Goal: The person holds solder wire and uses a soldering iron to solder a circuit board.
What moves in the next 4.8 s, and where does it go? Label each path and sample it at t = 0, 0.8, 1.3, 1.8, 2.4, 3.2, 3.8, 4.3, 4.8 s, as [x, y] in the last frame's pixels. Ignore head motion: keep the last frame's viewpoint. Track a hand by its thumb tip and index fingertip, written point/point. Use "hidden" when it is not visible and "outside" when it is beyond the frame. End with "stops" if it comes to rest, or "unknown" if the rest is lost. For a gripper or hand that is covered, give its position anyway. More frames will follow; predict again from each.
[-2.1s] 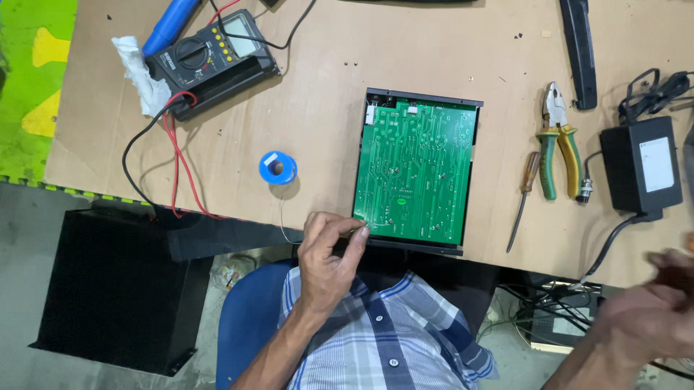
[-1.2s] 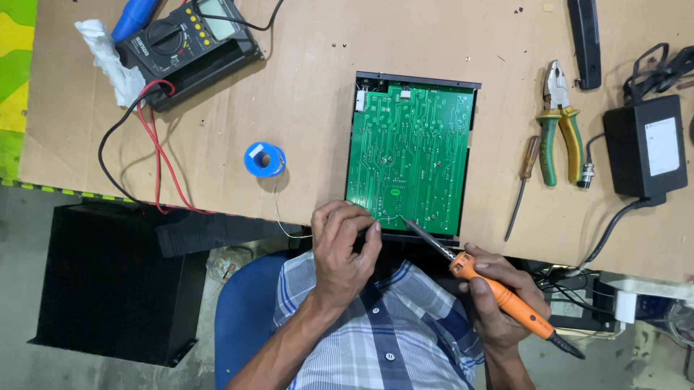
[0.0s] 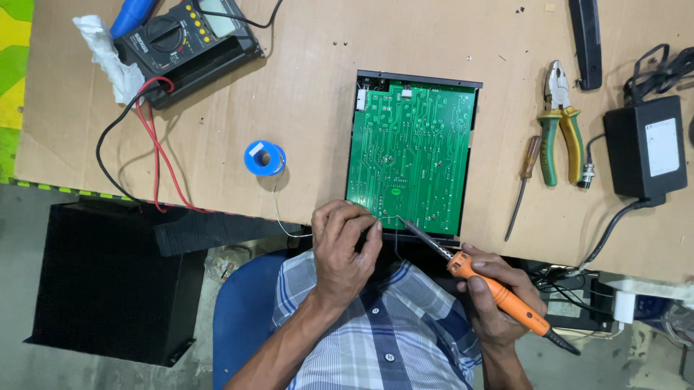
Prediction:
orange soldering iron: [464, 266] [464, 266] [476, 242] [481, 198] [489, 211] [486, 215] [486, 210] [458, 219] [436, 215]
left hand: [379, 220]/[376, 223] [378, 219]/[376, 224] [367, 223]/[364, 222] [344, 187]/[346, 181] [345, 210]/[347, 201] [346, 207]/[346, 199] [352, 205]/[351, 201] [386, 218]/[380, 215] [384, 234]/[374, 235]
right hand: [478, 278]/[481, 265] [478, 279]/[480, 266] [476, 280]/[489, 250] [444, 228]/[471, 212] [451, 233]/[479, 224] [446, 236]/[474, 230] [450, 234]/[477, 223] [429, 252]/[450, 237] [425, 242]/[431, 225]

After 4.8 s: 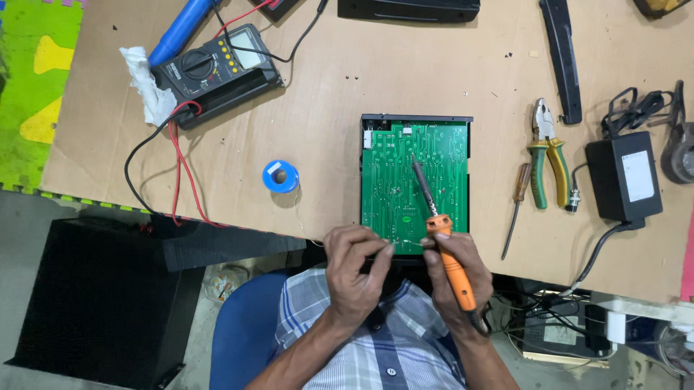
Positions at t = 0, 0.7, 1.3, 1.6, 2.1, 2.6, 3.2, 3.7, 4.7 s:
orange soldering iron: [440, 229] [440, 250] [440, 249] [440, 248] [439, 249] [443, 248] [442, 247] [435, 251] [448, 241]
left hand: [394, 245]/[385, 246] [363, 222]/[360, 226] [365, 220]/[361, 222] stops
right hand: [430, 254]/[436, 238] [449, 260]/[450, 251] [449, 257]/[450, 250] [447, 258]/[448, 249] [446, 259]/[448, 249] [451, 259]/[454, 250] [449, 259]/[452, 250] [435, 259]/[441, 257] [447, 259]/[461, 245]

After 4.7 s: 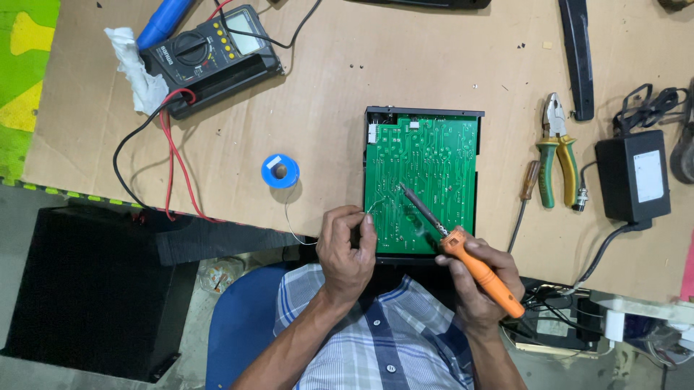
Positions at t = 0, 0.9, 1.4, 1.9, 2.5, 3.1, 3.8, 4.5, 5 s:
orange soldering iron: [457, 244] [540, 244] [477, 243] [456, 253] [443, 254] stops
left hand: [367, 219]/[363, 219] [368, 204]/[360, 191] [356, 193]/[359, 192] [359, 200]/[368, 196] [370, 209]/[370, 206] stops
right hand: [456, 262]/[470, 248] [538, 269]/[540, 240] [486, 258]/[495, 241] [463, 265]/[471, 253] [450, 266]/[455, 253] stops

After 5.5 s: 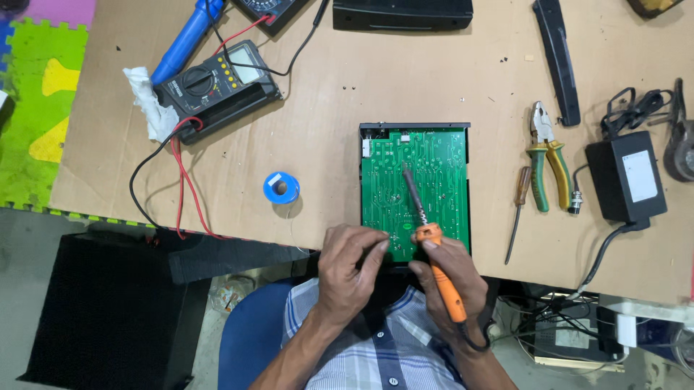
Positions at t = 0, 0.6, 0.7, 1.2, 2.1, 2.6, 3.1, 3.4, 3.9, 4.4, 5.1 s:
orange soldering iron: [429, 237] [447, 228] [479, 218] [496, 218] [498, 233] [506, 233] [498, 248] stops
thin solder wire: [310, 253] [313, 252] [303, 254] [325, 252] [328, 252] [329, 248] [352, 239] stops
left hand: [387, 242]/[385, 238] [381, 237]/[376, 235] [355, 217]/[356, 219] [368, 213]/[367, 211] [367, 221]/[367, 221] [393, 219]/[390, 217] [423, 210]/[419, 210] stops
right hand: [414, 265]/[424, 245] [431, 250]/[443, 234] [453, 236]/[472, 223] [468, 236]/[490, 223] [465, 243]/[487, 236] [489, 253]/[506, 239] [510, 255]/[515, 250] [505, 253]/[509, 250] stops

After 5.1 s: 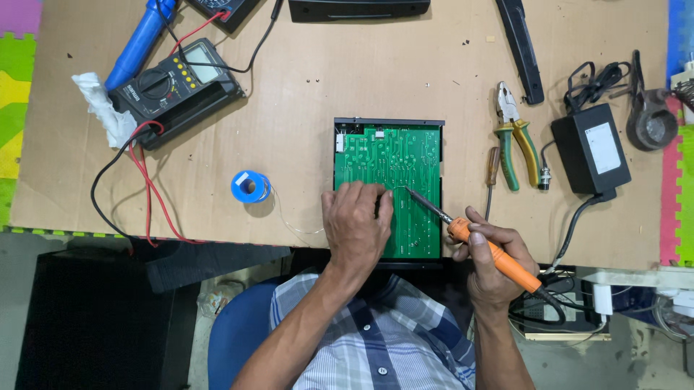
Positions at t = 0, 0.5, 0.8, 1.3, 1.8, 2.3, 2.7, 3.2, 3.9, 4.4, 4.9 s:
orange soldering iron: [462, 231] [472, 232] [467, 232] [465, 231] [466, 231] [459, 224] [429, 225] [446, 214] [465, 214] [457, 229] [468, 219]
thin solder wire: [320, 231] [320, 231] [318, 232] [319, 232] [319, 232] [310, 241] [320, 240] [319, 236] [299, 247] [295, 246] [309, 239]
green circuit board in black chassis: [387, 192] [387, 192] [387, 192] [387, 192] [387, 192] [387, 192] [387, 192] [387, 192] [387, 195] [382, 205] [383, 204]
left hand: [388, 197]/[384, 197] [390, 193]/[385, 195] [387, 195]/[383, 197] [387, 194]/[383, 196] [389, 194]/[385, 197] [385, 223]/[382, 222] [405, 247]/[396, 246] [396, 246]/[388, 246] [344, 211]/[346, 210] [333, 225]/[334, 220] [375, 194]/[368, 196]
right hand: [475, 232]/[476, 230] [484, 238]/[487, 235] [480, 235]/[481, 233] [476, 234]/[477, 231] [477, 233]/[477, 231] [440, 246]/[454, 232] [415, 248]/[424, 237] [433, 234]/[442, 224] [427, 239]/[455, 222] [422, 250]/[444, 240] [468, 245]/[482, 225]

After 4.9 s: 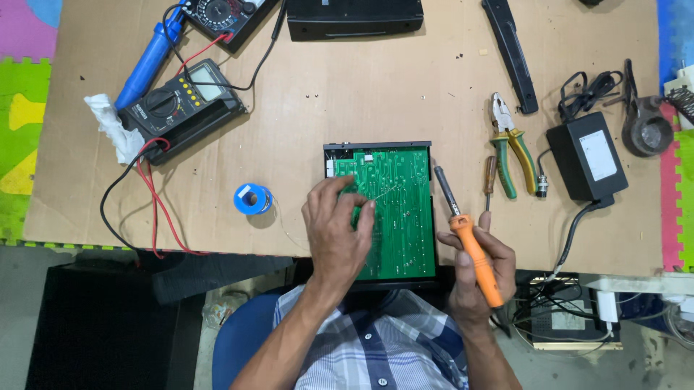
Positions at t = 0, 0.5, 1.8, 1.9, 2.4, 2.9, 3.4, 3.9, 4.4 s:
orange soldering iron: [462, 226] [453, 236] stops
right hand: [463, 253]/[476, 232] [465, 249]/[468, 237] stops

